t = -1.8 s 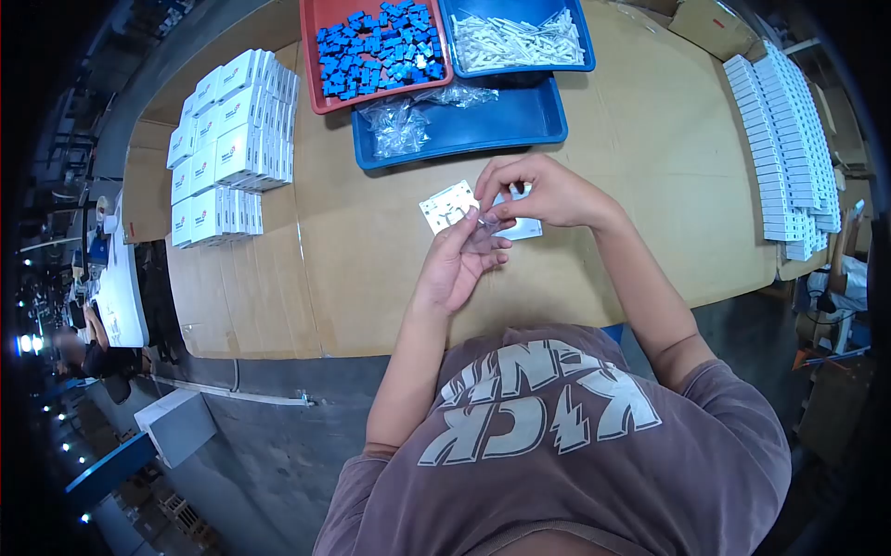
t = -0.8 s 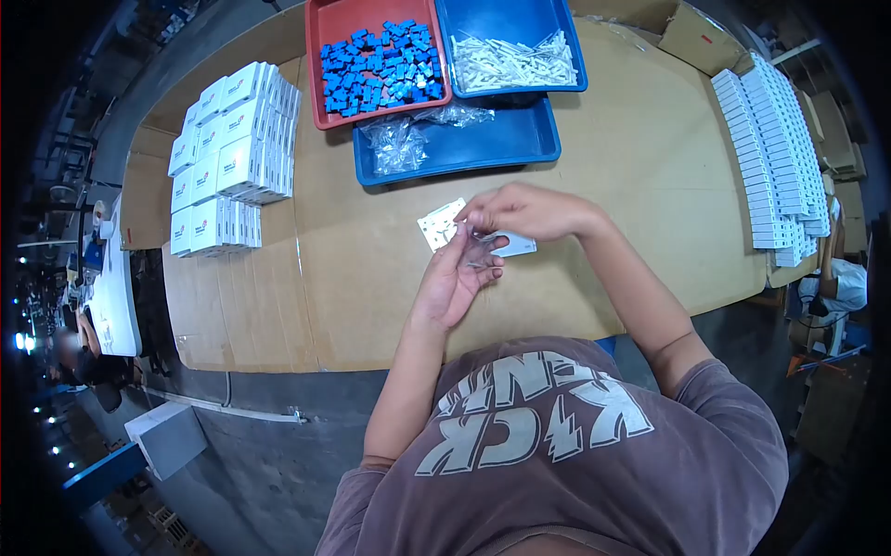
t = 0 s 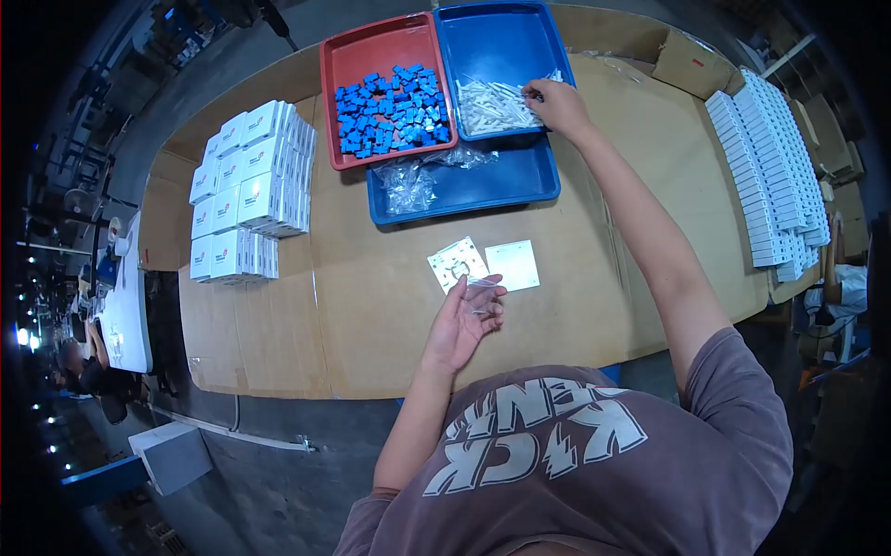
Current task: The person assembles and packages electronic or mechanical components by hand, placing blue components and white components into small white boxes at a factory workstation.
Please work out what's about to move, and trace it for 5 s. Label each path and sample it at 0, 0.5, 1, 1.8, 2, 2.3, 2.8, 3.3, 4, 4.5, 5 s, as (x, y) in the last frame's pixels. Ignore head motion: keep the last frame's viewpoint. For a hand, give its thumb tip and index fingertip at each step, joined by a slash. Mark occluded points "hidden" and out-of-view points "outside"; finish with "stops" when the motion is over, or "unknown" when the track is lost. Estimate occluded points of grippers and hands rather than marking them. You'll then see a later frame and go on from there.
white plastic wall plug: hidden (552, 75) (501, 242) (484, 299) (482, 308) (482, 307) (482, 310) (480, 313) (482, 312) (479, 309) (488, 310)
white plastic wall plug: hidden hidden hidden hidden hidden hidden hidden hidden (533, 84) (502, 238) (494, 284)
left hand: (458, 278)/(496, 279) (468, 276)/(504, 279) (464, 276)/(497, 278) (471, 281)/(494, 281) (471, 281)/(492, 282) (471, 280)/(493, 283) (468, 280)/(497, 281) (466, 285)/(498, 284) (464, 282)/(500, 283) (465, 283)/(496, 281) (477, 282)/(504, 283)
right hand: (529, 100)/(527, 92) (560, 82)/(544, 69) (505, 245)/(500, 238) (490, 286)/(483, 286) (481, 288)/(475, 292) (481, 285)/(477, 293) (488, 275)/(483, 279) (533, 99)/(525, 93) (538, 82)/(532, 79) (507, 232)/(502, 225) (504, 284)/(500, 278)

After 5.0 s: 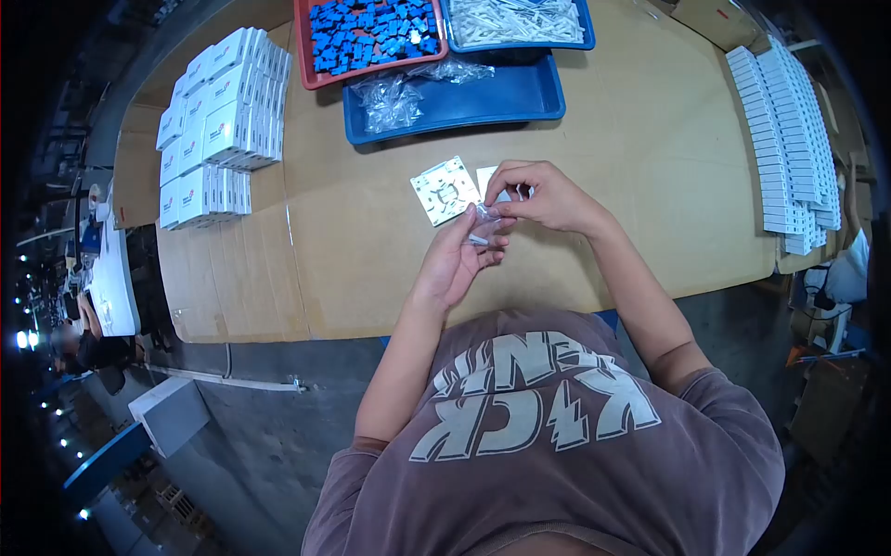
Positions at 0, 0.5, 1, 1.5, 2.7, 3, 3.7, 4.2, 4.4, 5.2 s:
white plastic wall plug: hidden hidden hidden hidden (541, 31) (502, 156) (475, 226) (475, 227) hidden hidden
left hand: (466, 206)/(497, 209) (463, 208)/(490, 210) (464, 210)/(492, 208) (454, 207)/(495, 207) (456, 210)/(490, 206) (448, 204)/(487, 201) (458, 207)/(487, 206) stops
right hand: (498, 210)/(493, 203) (478, 216)/(468, 219) (476, 210)/(471, 219) (500, 125)/(493, 130) (557, 35)/(544, 30) (514, 155)/(509, 150) (482, 208)/(477, 213) (479, 191)/(472, 208) (475, 199)/(468, 212) (571, 23)/(568, 16)

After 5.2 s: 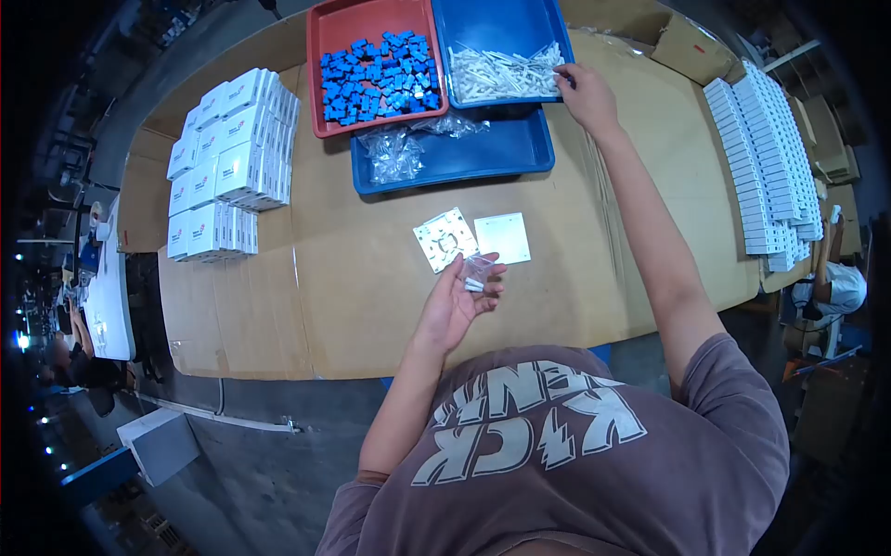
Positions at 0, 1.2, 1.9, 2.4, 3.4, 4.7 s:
small clear plastic bag: (476, 274) (472, 261) (472, 262) (473, 262) (464, 252) (467, 256)
white plastic wall plug: hidden (491, 220) (469, 250) hidden hidden hidden
left hand: (456, 256)/(493, 257) (448, 246)/(482, 242) (453, 250)/(479, 245) (461, 251)/(486, 257) (445, 245)/(449, 239) (450, 249)/(453, 245)
right hand: (560, 78)/(557, 71) (508, 210)/(503, 203) (479, 252)/(476, 251) (482, 251)/(479, 245) (474, 237)/(470, 233) (473, 238)/(469, 237)

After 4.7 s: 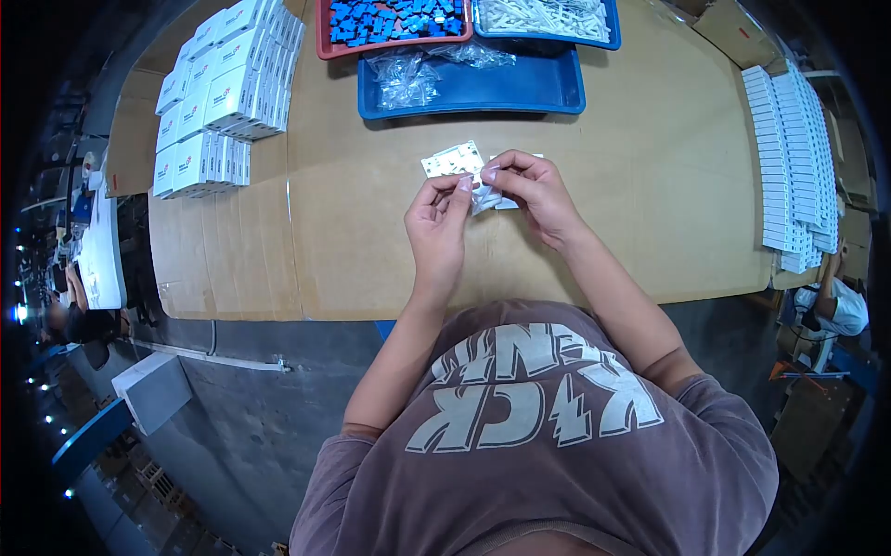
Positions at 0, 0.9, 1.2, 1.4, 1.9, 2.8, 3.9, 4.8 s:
small clear plastic bag: (482, 193) (478, 187) (486, 185) (486, 185) (491, 182) (480, 183) (475, 183) (458, 172)
left hand: (464, 184)/(467, 180) (452, 179)/(471, 180) (464, 190)/(475, 188) (470, 188)/(474, 185) (477, 191)/(474, 177) (469, 194)/(465, 180) (466, 192)/(457, 177) (447, 186)/(444, 177)
right hand: (491, 175)/(487, 172) (498, 169)/(489, 169) (506, 176)/(492, 171) (506, 181)/(499, 173) (490, 194)/(485, 167) (494, 184)/(480, 161) (491, 187)/(481, 166) (479, 174)/(476, 165)

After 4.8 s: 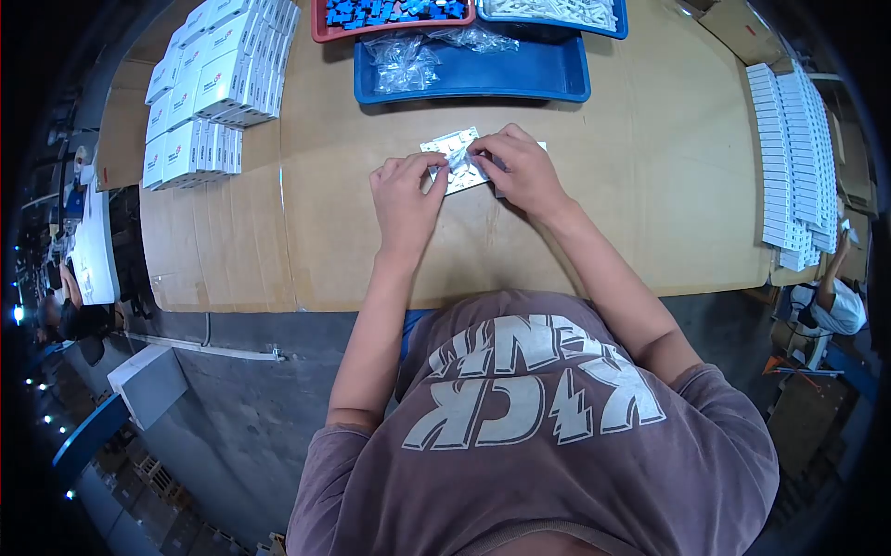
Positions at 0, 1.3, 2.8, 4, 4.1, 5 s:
small blue component: hidden hidden outside (480, 116) (471, 124) (436, 154)
left hand: (446, 173)/(443, 164) (457, 193)/(452, 177) (468, 195)/(434, 147) (468, 195)/(428, 143) (468, 195)/(427, 143) (463, 198)/(418, 140)
right hand: (480, 161)/(477, 152) (486, 176)/(480, 166) outside (487, 122)/(475, 109) (474, 131)/(462, 115) (445, 160)/(437, 144)

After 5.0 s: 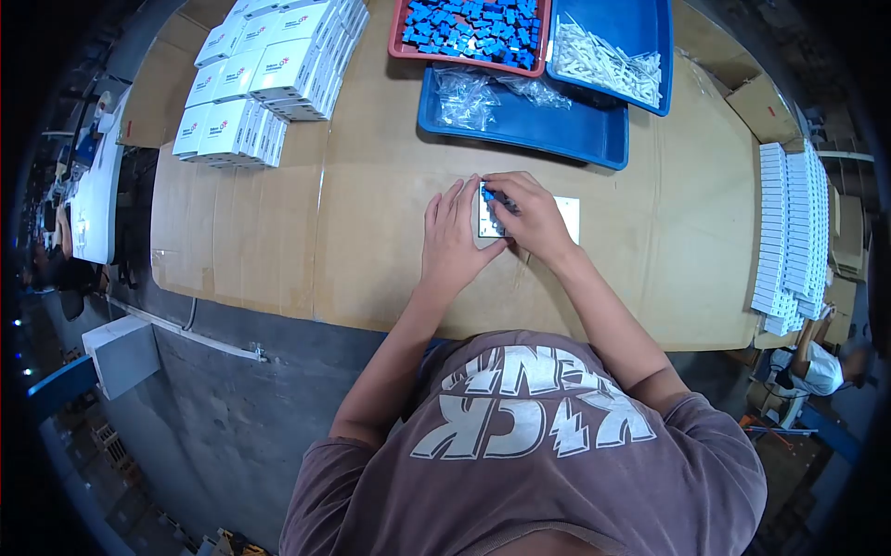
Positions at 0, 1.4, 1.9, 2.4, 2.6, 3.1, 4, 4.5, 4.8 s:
small clear plastic bag: (498, 214) (501, 205) (500, 203) (483, 223) (495, 230) (507, 229) stops
white square box base with fittings: (498, 210) (506, 204) (504, 201) (491, 228) (502, 237) (515, 236) stops
white square box lid: (560, 222) (583, 208) (581, 209) (585, 195) (578, 197) (536, 204) (523, 215) stops
small blue component: (489, 196) (496, 180) (500, 178) (523, 249) (531, 256) (543, 252) (542, 253) (538, 259) (536, 257)
left hand: (502, 241)/(475, 179) (520, 241)/(483, 185) (517, 236)/(480, 182) (456, 201)/(510, 196) (474, 206)/(525, 212) (484, 204)/(533, 210) (486, 203)/(532, 210) (496, 208)/(533, 216) (493, 209)/(535, 218)
right hand: (497, 203)/(492, 187) (605, 211)/(600, 208) (568, 225)/(589, 190) (623, 179)/(582, 153) (616, 175)/(566, 156) (548, 202)/(515, 191) (522, 215)/(500, 206) (518, 212)/(503, 220) (515, 214)/(516, 242)

